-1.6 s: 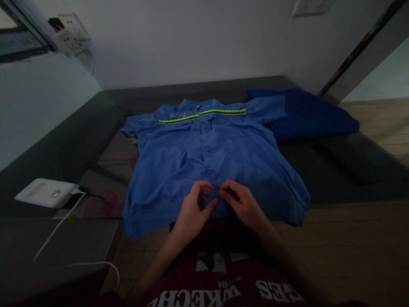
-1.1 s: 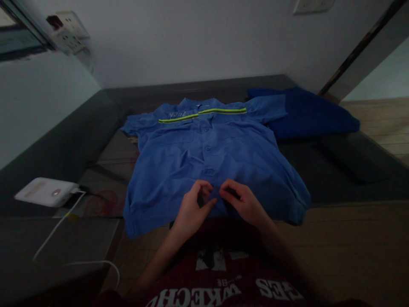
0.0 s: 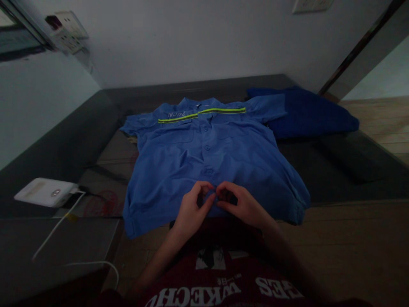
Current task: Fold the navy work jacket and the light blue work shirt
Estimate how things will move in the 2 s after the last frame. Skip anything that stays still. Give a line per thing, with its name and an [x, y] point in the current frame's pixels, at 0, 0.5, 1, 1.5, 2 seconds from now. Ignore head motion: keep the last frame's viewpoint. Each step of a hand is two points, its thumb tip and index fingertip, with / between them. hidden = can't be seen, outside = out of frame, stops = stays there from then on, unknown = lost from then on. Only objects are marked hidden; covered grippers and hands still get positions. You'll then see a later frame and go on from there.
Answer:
left hand: [212, 194]/[212, 189] [212, 195]/[213, 192] [212, 194]/[213, 192] [213, 197]/[216, 193] [207, 205]/[211, 198]
right hand: [217, 203]/[217, 199] [217, 201]/[216, 199] [215, 205]/[216, 199] [213, 207]/[216, 201] [231, 204]/[228, 204]

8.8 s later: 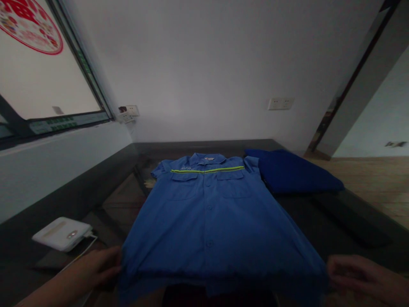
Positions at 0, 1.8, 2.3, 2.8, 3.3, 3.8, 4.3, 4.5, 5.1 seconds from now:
light blue work shirt: [210, 217] [214, 230] [213, 225] [213, 226] [211, 230] [210, 228] [209, 227] stops
left hand: [123, 267]/[119, 266] [145, 199]/[142, 203] [160, 175]/[157, 176] [137, 168]/[133, 166] [144, 183]/[138, 176] [144, 180]/[146, 174] unknown
right hand: [330, 279]/[336, 290] [273, 192]/[270, 192] [198, 185]/[195, 182] [171, 190]/[173, 182] [171, 192]/[172, 185] [172, 192]/[173, 185] [225, 163]/[221, 163] [255, 162]/[254, 161] [251, 178]/[250, 169]

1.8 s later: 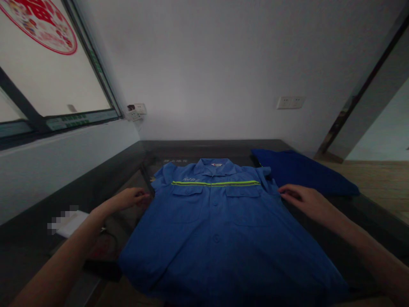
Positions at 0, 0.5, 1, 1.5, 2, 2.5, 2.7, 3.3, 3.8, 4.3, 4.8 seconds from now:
light blue work shirt: [219, 230] [218, 225] [217, 226] [215, 230] [214, 228] stops
left hand: [151, 196]/[148, 200] [166, 173]/[163, 174] [143, 166]/[140, 163] [150, 180]/[144, 174] [150, 177]/[151, 171] unknown
right hand: [282, 195]/[277, 194] [202, 184]/[200, 181] [176, 188]/[178, 180] [176, 190]/[177, 183] [177, 190]/[178, 183] [231, 163]/[227, 162] [263, 162]/[261, 162] [257, 179]/[256, 170] [280, 165]/[279, 154] [290, 186]/[299, 176] [299, 197]/[302, 178]

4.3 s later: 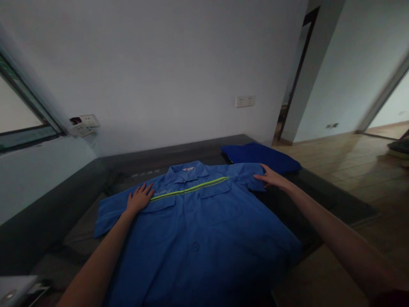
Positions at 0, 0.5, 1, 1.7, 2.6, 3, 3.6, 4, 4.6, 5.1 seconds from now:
light blue work shirt: [194, 232] [194, 231] [195, 237] [194, 245] [190, 241] [196, 240] stops
left hand: [153, 190]/[152, 183] [153, 190]/[152, 183] [152, 193]/[152, 185] [158, 187]/[159, 181] [170, 173]/[171, 171] [174, 173]/[173, 174] [177, 180]/[174, 174] [178, 180]/[175, 173] [174, 172]/[172, 176] [175, 170]/[174, 170]
right hand: [254, 174]/[259, 163] [262, 181]/[262, 165] [268, 192]/[258, 183] [239, 176]/[234, 175] [171, 173]/[168, 168] [189, 165]/[186, 165] [197, 179]/[196, 171] [197, 177]/[200, 169] [201, 168]/[202, 168] [203, 163]/[203, 162]

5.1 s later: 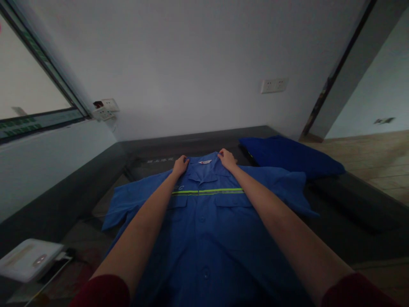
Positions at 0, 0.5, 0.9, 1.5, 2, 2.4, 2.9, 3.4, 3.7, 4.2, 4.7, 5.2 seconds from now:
left hand: [188, 160]/[188, 160] [189, 168]/[188, 163] [189, 171]/[188, 163] [182, 166]/[181, 167] [179, 165]/[178, 164] [212, 164]/[210, 164] [213, 163]/[214, 160] [213, 164]/[213, 160] [214, 164]/[213, 161] [218, 173]/[218, 166] [218, 173]/[219, 166] [214, 177]/[215, 168]
right hand: [219, 155]/[219, 154] [219, 165]/[220, 159] [218, 173]/[220, 166] [221, 167]/[224, 165] [218, 162]/[219, 159] [213, 156]/[208, 158] [215, 158]/[212, 161] [215, 157]/[213, 159] [214, 157]/[213, 158] [222, 151]/[218, 149] [213, 163]/[211, 161] [212, 165]/[211, 159]

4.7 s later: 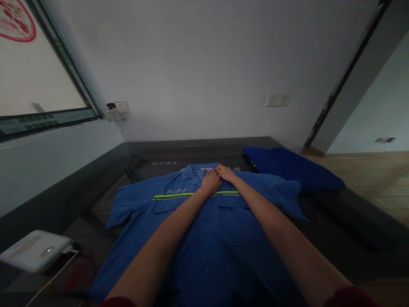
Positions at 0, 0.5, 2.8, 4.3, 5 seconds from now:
left hand: [221, 180]/[222, 173] [217, 183]/[219, 174] [168, 180]/[166, 164] [130, 219]/[139, 216] [129, 220]/[139, 218]

